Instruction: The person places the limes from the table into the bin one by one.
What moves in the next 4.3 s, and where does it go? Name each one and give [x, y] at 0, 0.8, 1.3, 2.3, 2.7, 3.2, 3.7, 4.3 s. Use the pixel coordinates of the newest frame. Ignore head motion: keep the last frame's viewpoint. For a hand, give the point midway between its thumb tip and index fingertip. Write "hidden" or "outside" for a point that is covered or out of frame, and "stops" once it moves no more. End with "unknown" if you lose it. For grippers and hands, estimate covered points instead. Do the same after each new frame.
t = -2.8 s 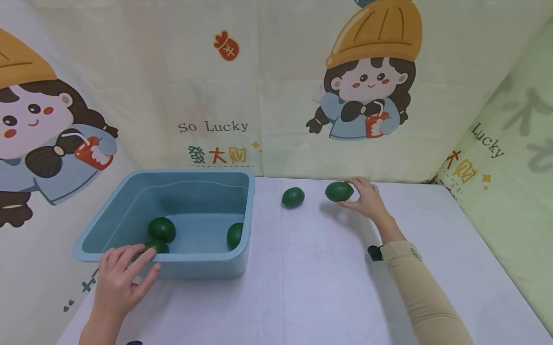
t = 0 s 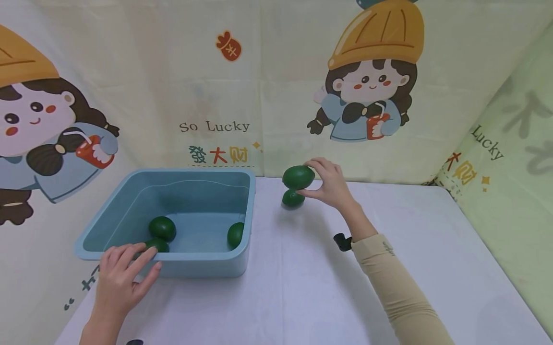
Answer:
green lime: [298, 177] [282, 174] [268, 176] [244, 179] [235, 181] [225, 184] [216, 188] [208, 193]
right hand: [301, 179] [285, 175] [270, 178] [245, 179] [236, 182] [224, 186] [215, 189] [206, 195]

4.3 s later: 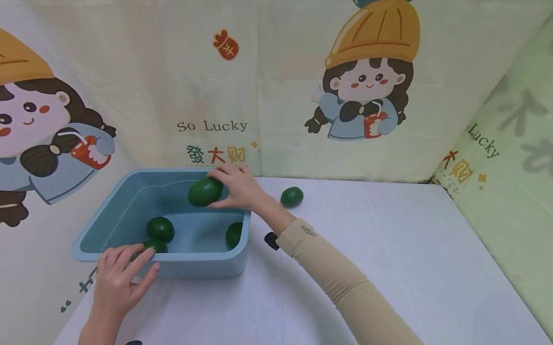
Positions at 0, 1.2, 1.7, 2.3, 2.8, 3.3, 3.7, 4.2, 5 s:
green lime: [206, 192] [220, 217] stops
right hand: [204, 194] [201, 196] [209, 193] [232, 180] [252, 174] [267, 175] [276, 179] [285, 185] [293, 191]

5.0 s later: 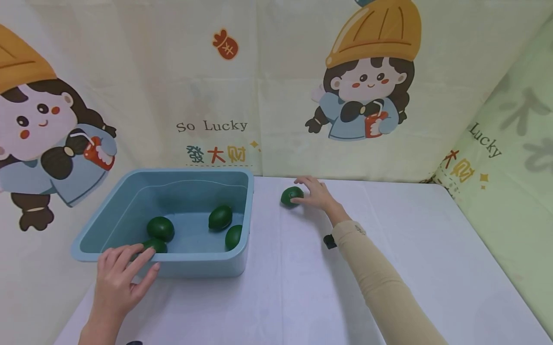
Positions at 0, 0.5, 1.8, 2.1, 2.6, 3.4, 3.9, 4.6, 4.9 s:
green lime: [292, 196] [292, 196] [291, 194] [292, 195] [291, 195] [290, 195] [288, 192] [286, 187] [286, 185]

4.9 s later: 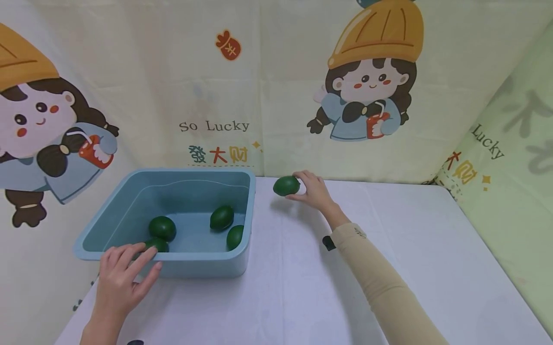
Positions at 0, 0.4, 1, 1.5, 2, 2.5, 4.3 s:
green lime: [287, 186] [286, 183] [282, 174] [280, 167] [273, 163] [261, 163] [214, 189]
right hand: [289, 186] [289, 184] [286, 176] [283, 169] [276, 164] [263, 164] [215, 190]

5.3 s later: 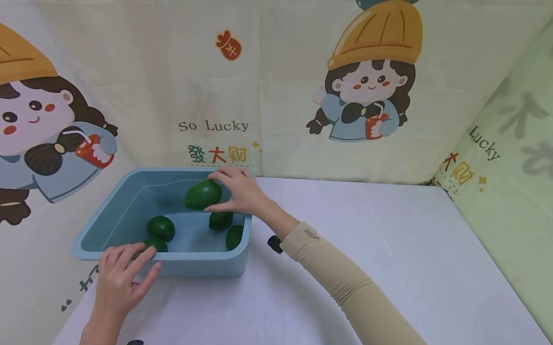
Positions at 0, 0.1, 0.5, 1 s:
green lime: [204, 195] [203, 195] [200, 197] [205, 248]

